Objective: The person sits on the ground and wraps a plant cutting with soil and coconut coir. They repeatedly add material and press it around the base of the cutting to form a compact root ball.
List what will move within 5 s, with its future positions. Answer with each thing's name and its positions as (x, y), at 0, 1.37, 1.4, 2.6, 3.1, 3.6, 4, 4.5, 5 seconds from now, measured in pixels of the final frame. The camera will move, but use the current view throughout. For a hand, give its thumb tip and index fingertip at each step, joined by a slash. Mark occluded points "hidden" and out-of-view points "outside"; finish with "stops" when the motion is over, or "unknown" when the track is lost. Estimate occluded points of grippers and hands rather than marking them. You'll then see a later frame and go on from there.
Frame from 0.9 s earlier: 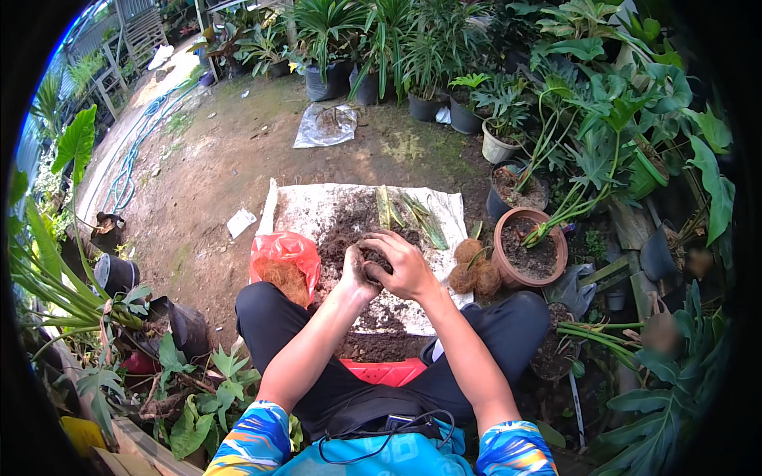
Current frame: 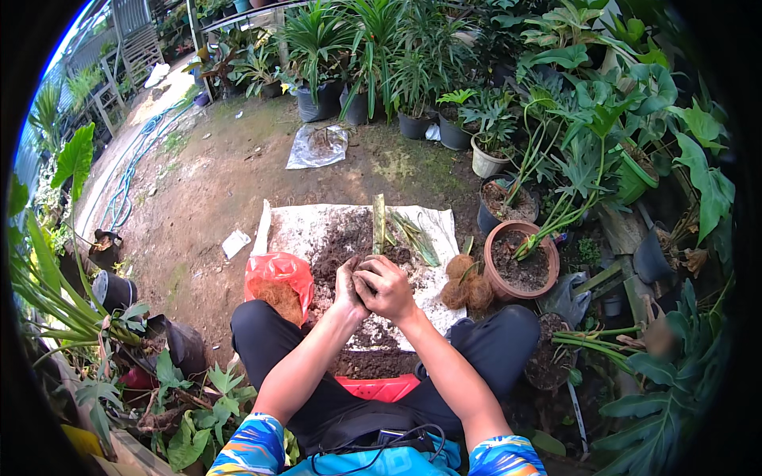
plant cutting with soil root ball: (369, 273) (377, 272) (377, 271) (371, 255) (374, 260) (373, 255) (373, 266) (376, 267) (370, 267)
left hand: (353, 258)/(363, 258) (355, 247)/(375, 259) (354, 247)/(374, 258) (350, 238)/(379, 239) (365, 237)/(381, 235) (360, 235)/(380, 235) (361, 237)/(387, 241) (354, 234)/(381, 240) (353, 246)/(371, 248)
right hand: (357, 281)/(359, 274) (363, 279)/(371, 260) (362, 278)/(371, 259) (360, 271)/(359, 263) (368, 267)/(367, 262) (376, 252)/(370, 252) (371, 268)/(369, 262) (382, 253)/(374, 251) (364, 268)/(368, 266)

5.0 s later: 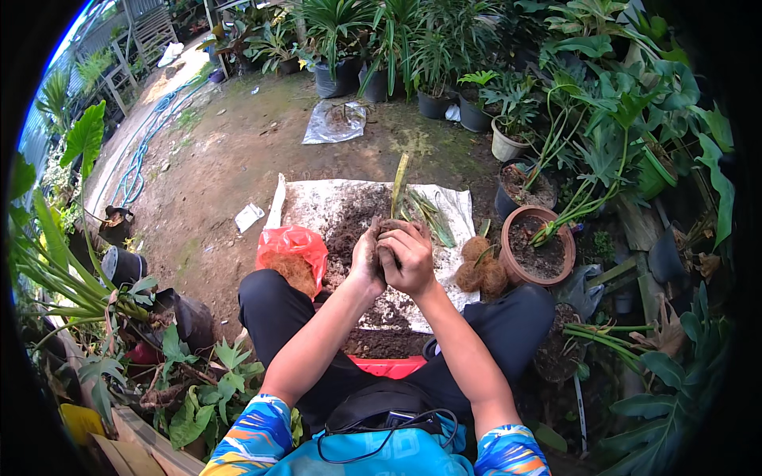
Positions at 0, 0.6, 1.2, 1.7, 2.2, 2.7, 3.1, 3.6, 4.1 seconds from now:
plant cutting with soil root ball: (387, 242) (388, 242) (388, 245) (386, 246) (386, 246) (382, 244) (407, 245) (404, 247) (391, 247)
left hand: (370, 220)/(389, 223) (379, 216)/(398, 222) (375, 216)/(395, 221) (374, 215)/(394, 224) (376, 216)/(395, 224) (364, 213)/(392, 214) (388, 224)/(399, 210) (393, 230)/(398, 219) (382, 220)/(387, 217)
right hand: (382, 242)/(385, 241) (377, 252)/(381, 240) (378, 252)/(382, 235) (386, 246)/(384, 232) (385, 248)/(385, 237) (376, 254)/(378, 239) (416, 223)/(393, 223) (412, 225)/(395, 225) (390, 237)/(384, 223)

